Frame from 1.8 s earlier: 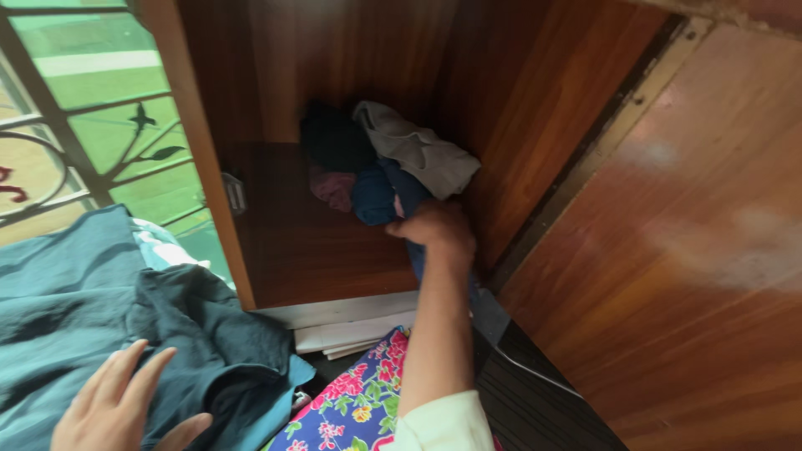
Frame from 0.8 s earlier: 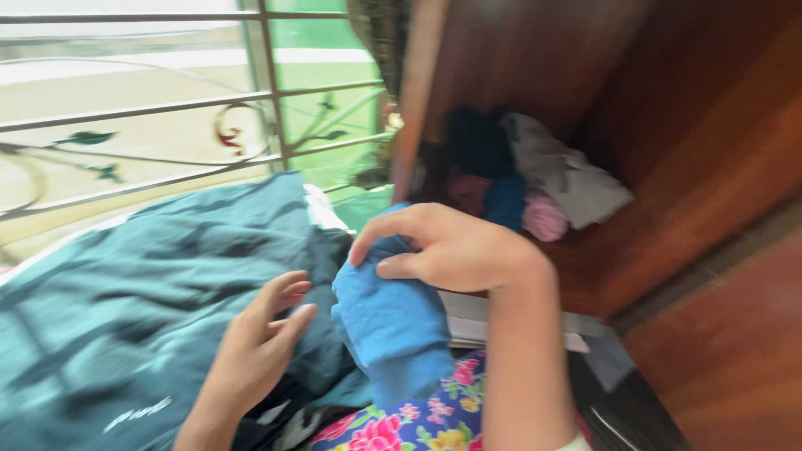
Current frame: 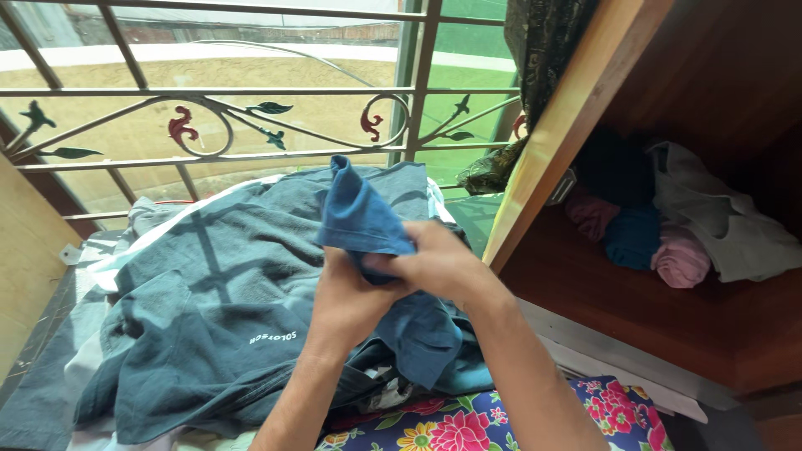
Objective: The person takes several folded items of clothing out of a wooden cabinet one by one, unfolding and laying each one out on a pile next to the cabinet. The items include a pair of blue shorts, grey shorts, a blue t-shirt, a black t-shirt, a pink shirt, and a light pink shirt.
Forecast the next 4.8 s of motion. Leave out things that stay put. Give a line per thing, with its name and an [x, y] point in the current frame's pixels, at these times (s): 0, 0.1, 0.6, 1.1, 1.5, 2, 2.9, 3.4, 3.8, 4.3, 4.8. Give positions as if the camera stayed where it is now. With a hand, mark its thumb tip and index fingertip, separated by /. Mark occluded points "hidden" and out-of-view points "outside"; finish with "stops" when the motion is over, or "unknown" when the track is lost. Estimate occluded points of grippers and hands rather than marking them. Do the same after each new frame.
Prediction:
blue shorts with red drawstring: [382, 257] [385, 247] [400, 269] [372, 285] [379, 249] [394, 287] [386, 264] [338, 282] [329, 349] [334, 257] [331, 257]
left hand: [411, 284]/[369, 233] [415, 266]/[374, 213] [375, 274]/[362, 264] [279, 219]/[298, 212] [292, 223]/[308, 209] [342, 218]/[354, 221] [309, 226]/[313, 227] [85, 219]/[77, 210] [129, 330]/[149, 325] [209, 224]/[136, 217] [222, 259]/[233, 272]
right hand: [372, 262]/[376, 257] [401, 220]/[386, 217] [448, 186]/[423, 193] [453, 233]/[474, 238] [318, 317]/[348, 321] [369, 238]/[361, 198] [430, 205]/[416, 193] [516, 175]/[504, 165] [477, 259]/[457, 252] [437, 211]/[454, 178] [430, 260]/[444, 244]

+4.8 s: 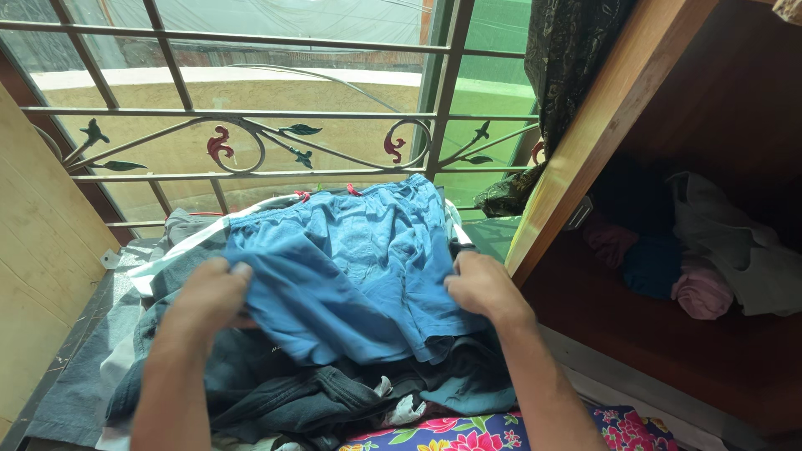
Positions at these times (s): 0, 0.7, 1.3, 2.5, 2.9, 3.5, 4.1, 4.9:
blue shorts with red drawstring: [351, 273] [344, 294] [332, 284] [504, 252] stops
grey shorts: [737, 248] [737, 248] [737, 248] [737, 248] [736, 254] [661, 268] [624, 259] [563, 354]
left hand: [248, 272]/[257, 284] [212, 292]/[179, 275] [176, 262]/[167, 253] [484, 372]/[491, 293] [446, 379]/[452, 310] [447, 377]/[448, 314] [461, 353]/[452, 296] [468, 336]/[448, 259]
right hand: [446, 279]/[460, 264] [443, 274]/[466, 252] [389, 364]/[353, 345] [674, 210]/[667, 212] [663, 289]/[698, 281] [575, 270]/[565, 258] [589, 261]/[671, 240] [603, 274]/[582, 253]

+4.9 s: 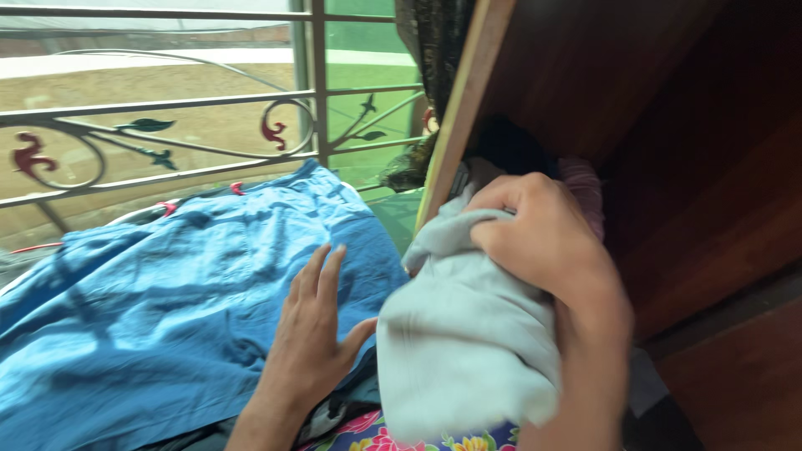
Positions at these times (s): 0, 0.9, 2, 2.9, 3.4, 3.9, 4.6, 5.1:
grey shorts: [470, 319] [218, 191] [261, 283] [212, 302] [201, 303] [239, 295] [253, 296] [236, 321]
left hand: [375, 325]/[338, 248] [268, 252]/[239, 243] [208, 245]/[206, 250] [308, 309]/[287, 293] [329, 304]/[283, 247] [221, 269]/[243, 237] [181, 268]/[169, 239] [24, 320]/outside
right hand: [489, 235]/[468, 216] [307, 187]/[287, 169] [314, 280]/[334, 224] [320, 287]/[337, 225] [306, 223]/[291, 209] [304, 223]/[279, 213] [359, 207]/[363, 181] [387, 200]/[375, 206]

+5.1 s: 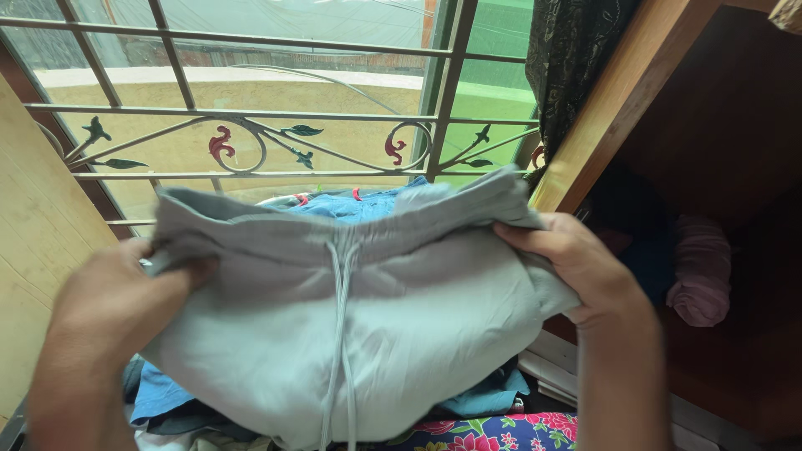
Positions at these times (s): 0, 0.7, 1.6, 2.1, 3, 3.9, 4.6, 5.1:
grey shorts: [351, 307] [351, 329] [335, 253] [332, 255] [335, 275] [315, 281] [321, 277] [445, 259]
left hand: [210, 269]/[177, 264] [231, 282]/[232, 279] [301, 290]/[257, 282] [291, 297]/[240, 311] [110, 257]/[54, 257] [121, 274]/[82, 261] [227, 376]/[225, 359] [278, 353]/[242, 353]
right hand: [509, 226]/[491, 230] [464, 227]/[443, 228] [418, 258]/[412, 266] [400, 271]/[387, 292] [477, 239]/[491, 221] [362, 329]/[332, 314] [362, 321]/[348, 315] [375, 306]/[352, 307]

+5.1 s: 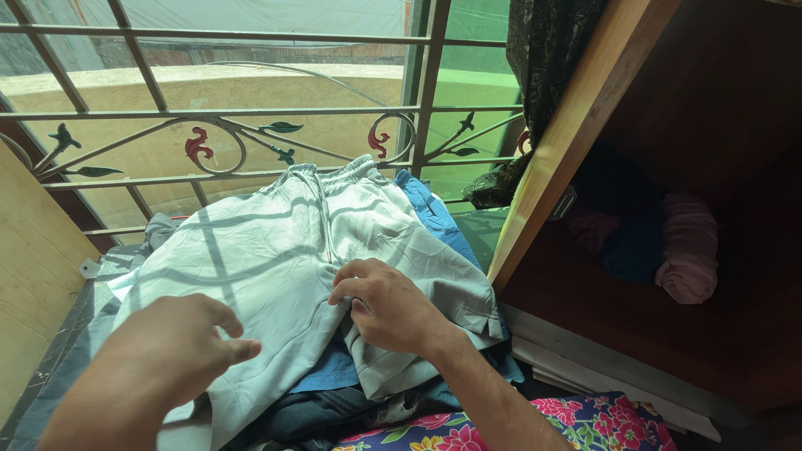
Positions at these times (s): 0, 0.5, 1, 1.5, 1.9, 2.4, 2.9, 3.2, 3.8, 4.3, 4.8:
teal-blue t-shirt: [632, 251] [632, 251] [632, 251] [646, 248] [643, 246] [615, 271] [532, 294] [504, 307] [361, 251] [347, 266] [363, 270]
left hand: [261, 357]/[225, 358] [424, 314]/[421, 251] [428, 353]/[433, 299] [423, 353]/[416, 304] [421, 352]/[414, 303] [421, 352]/[416, 302] [427, 340]/[423, 289] [454, 336]/[429, 253] [397, 262]/[402, 252] [323, 269]/[347, 261] [332, 270]/[334, 259]
right hand: [361, 306]/[337, 308] [565, 216]/[545, 222] [595, 257]/[609, 255] [594, 275]/[606, 274] [574, 270]/[578, 278] [535, 298]/[578, 255] [518, 303]/[533, 278] [484, 309]/[499, 292] [381, 226]/[379, 207] [378, 293]/[382, 225] [417, 270]/[411, 217]

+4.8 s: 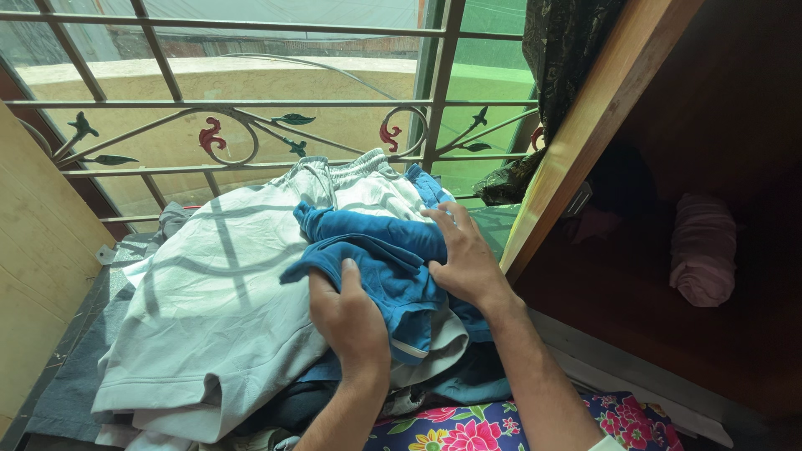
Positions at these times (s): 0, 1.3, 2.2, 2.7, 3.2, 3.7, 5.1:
teal-blue t-shirt: [376, 263] [375, 301] [384, 289] [375, 277] [357, 266] [363, 277] [342, 245]
left hand: [345, 262]/[347, 251] [300, 244]/[292, 236] [389, 291]/[385, 287] [265, 218]/[274, 215] [116, 232]/[126, 224] [289, 276]/[288, 245] [247, 250]/[223, 262]
right hand: [429, 264]/[425, 210] [435, 265]/[422, 212] [422, 243]/[416, 246] [395, 321]/[374, 298] [515, 188]/[497, 178] [447, 217]/[482, 166] [472, 273]/[478, 264]

